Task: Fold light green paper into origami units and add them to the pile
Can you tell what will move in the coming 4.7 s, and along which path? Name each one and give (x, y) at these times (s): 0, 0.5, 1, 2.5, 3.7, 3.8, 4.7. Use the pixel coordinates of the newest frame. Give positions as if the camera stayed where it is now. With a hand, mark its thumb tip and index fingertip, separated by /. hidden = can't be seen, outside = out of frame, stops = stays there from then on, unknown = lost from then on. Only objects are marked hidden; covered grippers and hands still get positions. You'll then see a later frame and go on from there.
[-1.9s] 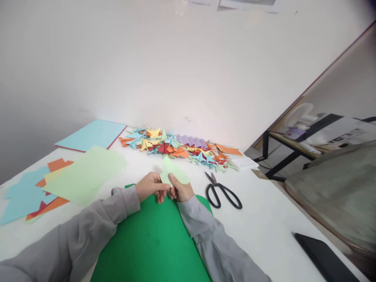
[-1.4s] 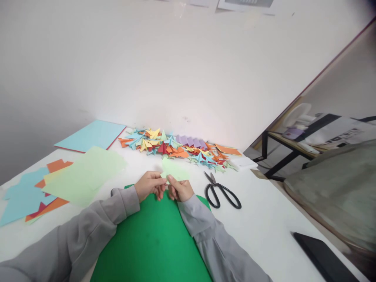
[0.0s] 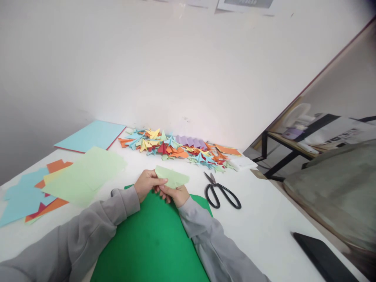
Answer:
light green folded origami paper: (172, 177) (171, 177) (170, 177) (171, 170) (164, 181) (163, 181) (163, 186)
left hand: (168, 178)/(164, 188) (160, 165)/(161, 184) (161, 167)/(162, 183) (164, 176)/(163, 173) (162, 173)/(159, 175) (162, 171)/(159, 173) (164, 175)/(164, 174)
right hand: (159, 185)/(157, 191) (158, 186)/(157, 191) (158, 185)/(157, 192) (173, 171)/(173, 183) (170, 175)/(171, 178) (167, 178)/(170, 183) (168, 177)/(169, 178)

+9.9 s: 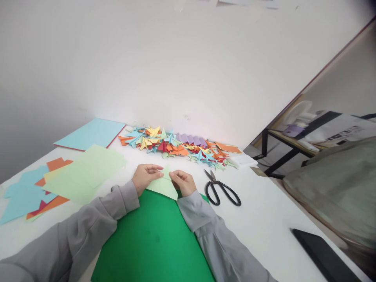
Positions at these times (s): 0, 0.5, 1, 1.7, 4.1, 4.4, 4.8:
light green folded origami paper: (163, 185) (163, 185) (163, 188) (161, 193) (164, 203) (170, 189) (167, 191)
left hand: (165, 175)/(164, 169) (164, 169)/(164, 166) (166, 177)/(165, 171) (167, 176)/(163, 178) (168, 191)/(168, 193) (169, 180)/(171, 181) (168, 180)/(167, 180)
right hand: (169, 173)/(171, 178) (168, 174)/(172, 185) (167, 176)/(171, 185) (162, 182)/(170, 190) (169, 175)/(173, 193) (175, 171)/(173, 186) (168, 177)/(169, 188)

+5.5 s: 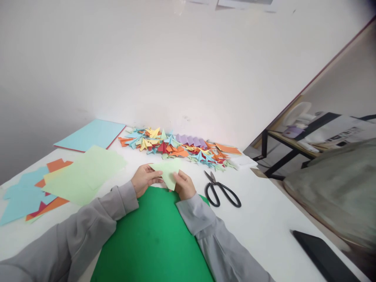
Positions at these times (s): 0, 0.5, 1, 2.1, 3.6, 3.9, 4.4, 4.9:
left hand: (164, 172)/(163, 170) (166, 175)/(166, 172) (165, 177)/(167, 172) (165, 172)/(164, 173) stops
right hand: (175, 172)/(167, 172) (168, 176)/(168, 173) (168, 177)/(168, 176) (174, 177)/(168, 173) (168, 177)/(170, 175) (167, 179)/(168, 176) (165, 180)/(167, 177) (168, 176)/(168, 176)

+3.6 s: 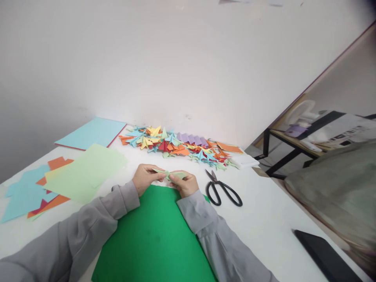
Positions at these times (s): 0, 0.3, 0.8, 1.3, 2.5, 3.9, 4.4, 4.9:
light green folded origami paper: (167, 175) (167, 175) (168, 176) (168, 176) (169, 180) (171, 184) stops

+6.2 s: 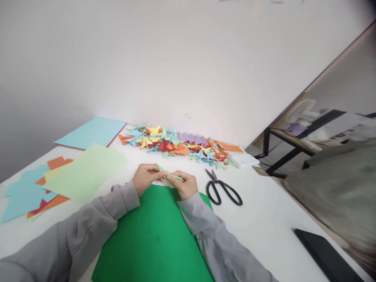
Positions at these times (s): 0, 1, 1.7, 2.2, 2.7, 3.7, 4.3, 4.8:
right hand: (167, 176)/(168, 176) (168, 176)/(168, 176) (168, 176)/(168, 176) (164, 179)/(168, 178) (164, 179)/(167, 178) (163, 179)/(164, 182) (162, 179)/(167, 184) (162, 178)/(162, 181)

